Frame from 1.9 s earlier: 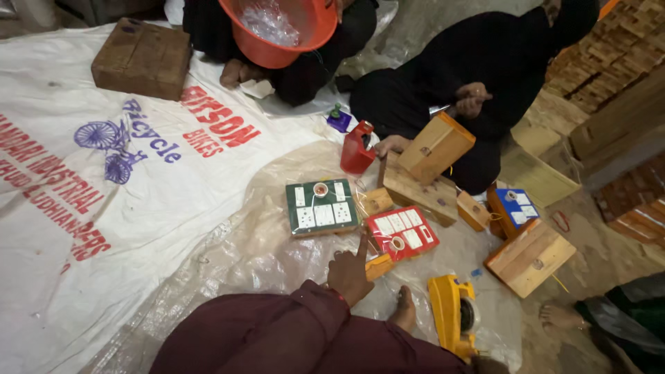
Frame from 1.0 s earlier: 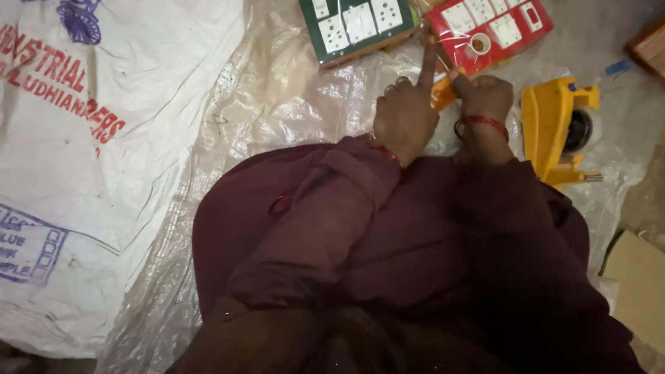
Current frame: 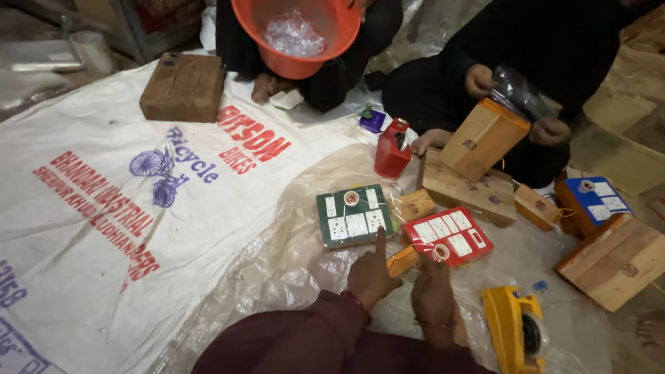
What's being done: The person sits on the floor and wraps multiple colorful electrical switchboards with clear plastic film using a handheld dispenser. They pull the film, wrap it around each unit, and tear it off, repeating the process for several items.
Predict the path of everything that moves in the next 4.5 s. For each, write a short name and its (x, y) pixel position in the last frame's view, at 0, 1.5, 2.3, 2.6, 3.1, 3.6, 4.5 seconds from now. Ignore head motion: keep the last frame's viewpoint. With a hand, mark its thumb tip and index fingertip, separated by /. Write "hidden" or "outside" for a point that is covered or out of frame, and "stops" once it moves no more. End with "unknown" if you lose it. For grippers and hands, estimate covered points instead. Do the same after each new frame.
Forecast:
red switchboard with wooden back: (402, 262) (407, 281) (188, 242) (184, 251) (184, 251) (184, 251) (225, 231)
dark green switchboard with orange wooden sides: (354, 215) (354, 215) (354, 215) (354, 215) (359, 213) (364, 245) (396, 255)
left hand: (400, 287)/(377, 228) (370, 265)/(371, 265) (225, 227)/(232, 230) (284, 223)/(282, 225) (324, 216)/(301, 220) (279, 213)/(256, 199) (220, 270)/(179, 221)
right hand: (422, 274)/(422, 256) (445, 277)/(431, 265) (426, 278)/(416, 279) (407, 265)/(404, 264) (388, 242)/(395, 233) (401, 245)/(402, 254) (433, 254)/(433, 265)

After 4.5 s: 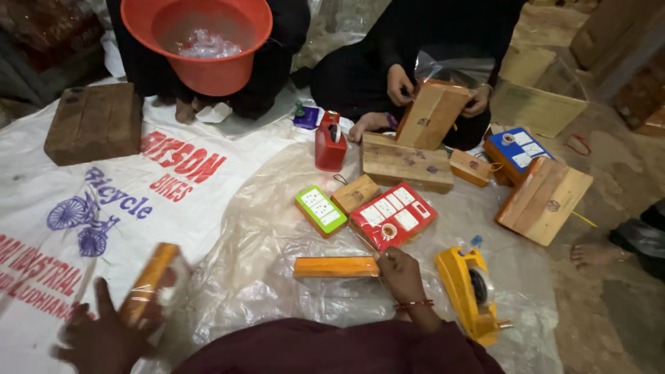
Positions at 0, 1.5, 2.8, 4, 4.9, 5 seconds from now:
dark green switchboard with orange wooden sides: (336, 269) (380, 291) (371, 301) (356, 308) (348, 307) (349, 307)
right hand: (378, 256)/(382, 267) (366, 270)/(369, 267) (404, 284)/(401, 289) (400, 277)/(397, 275) (390, 270)/(383, 271) (390, 269)/(383, 272)

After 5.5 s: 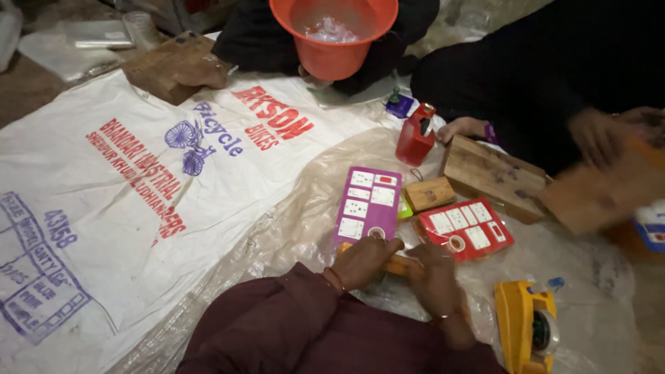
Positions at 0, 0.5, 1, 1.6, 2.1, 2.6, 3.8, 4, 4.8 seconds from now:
dark green switchboard with orange wooden sides: (395, 267) (384, 264) (388, 264) (388, 266) (388, 256) (385, 275) (396, 265) (393, 264) (385, 284)
left hand: (385, 266)/(395, 248) (386, 262)/(406, 237) (386, 262)/(404, 249) (386, 260)/(401, 250) (373, 252)/(387, 240) (383, 272)/(406, 238) (390, 268)/(394, 241) (387, 271)/(392, 241) (388, 274)/(395, 249)
right hand: (414, 266)/(416, 252) (394, 266)/(391, 257) (408, 264)/(407, 262) (400, 265)/(399, 259) (412, 271)/(408, 268) (393, 289)/(389, 285) (559, 363)/(557, 357) (568, 370)/(570, 367) (435, 278)/(440, 287)

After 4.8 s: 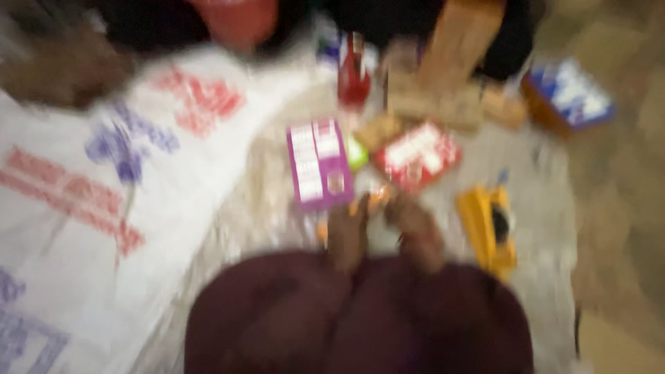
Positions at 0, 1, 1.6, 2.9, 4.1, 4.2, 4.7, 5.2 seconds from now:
dark green switchboard with orange wooden sides: (366, 210) (354, 187) (381, 181) (383, 190) (384, 171) (382, 169) (374, 171) (380, 174)
left hand: (367, 201)/(368, 174) (330, 200)/(327, 170) (356, 209)/(350, 169) (356, 212)/(362, 184) (359, 206)/(351, 161) (357, 201)/(349, 161) (353, 192)/(335, 149) (359, 209)/(348, 164)
right hand: (410, 191)/(416, 197) (423, 179)/(427, 183) (517, 215)/(520, 219) (406, 210)/(399, 208) (351, 197)/(354, 202) (348, 200)/(353, 201) (347, 191)/(350, 200) (423, 161)/(430, 159)

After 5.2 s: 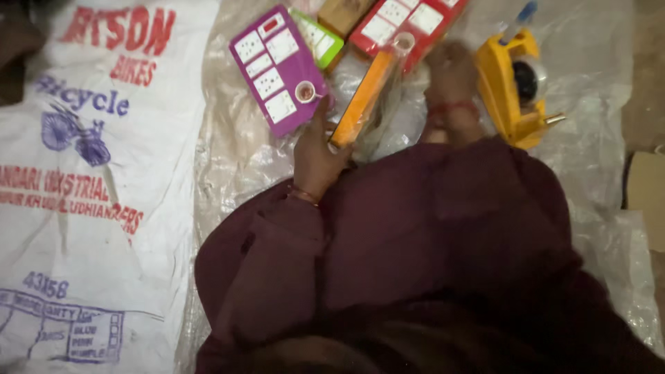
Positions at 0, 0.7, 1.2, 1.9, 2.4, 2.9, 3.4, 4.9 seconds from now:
dark green switchboard with orange wooden sides: (366, 101) (381, 84) (384, 105) (367, 97) (379, 114) (371, 84) (371, 114) (365, 88)
left hand: (350, 148)/(324, 100) (359, 154)/(333, 119) (355, 146)/(353, 129) (349, 140)/(323, 111) (356, 135)/(339, 109) (334, 119)/(330, 99) (356, 133)/(356, 116) (345, 87)/(341, 98)
right hand: (423, 65)/(433, 59) (348, 126)/(347, 118) (324, 148)/(336, 138) (340, 134)/(340, 126) (399, 60)/(398, 57) (425, 85)/(420, 69) (396, 117)/(386, 101) (385, 108)/(375, 101)

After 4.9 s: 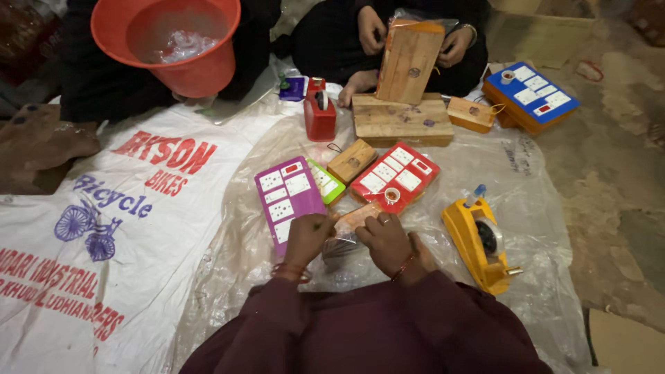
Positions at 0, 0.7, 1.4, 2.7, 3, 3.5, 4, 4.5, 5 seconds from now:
dark green switchboard with orange wooden sides: (354, 223) (359, 212) (351, 213) (366, 213) (367, 210) (353, 209) (349, 206) (346, 207) (353, 204)
left hand: (338, 221)/(334, 229) (350, 228)/(338, 198) (351, 227)/(332, 200) (371, 226)/(346, 201) (361, 223)/(348, 199) (352, 232)/(339, 193) (346, 231)/(337, 192) (341, 229)/(333, 189) (348, 222)/(327, 188)
right hand: (370, 240)/(362, 234) (391, 227)/(381, 223) (480, 238)/(487, 244) (371, 212)/(378, 225) (378, 208)/(382, 218) (500, 237)/(502, 240) (504, 253)/(506, 242) (489, 272)/(491, 273) (347, 216)/(354, 226)

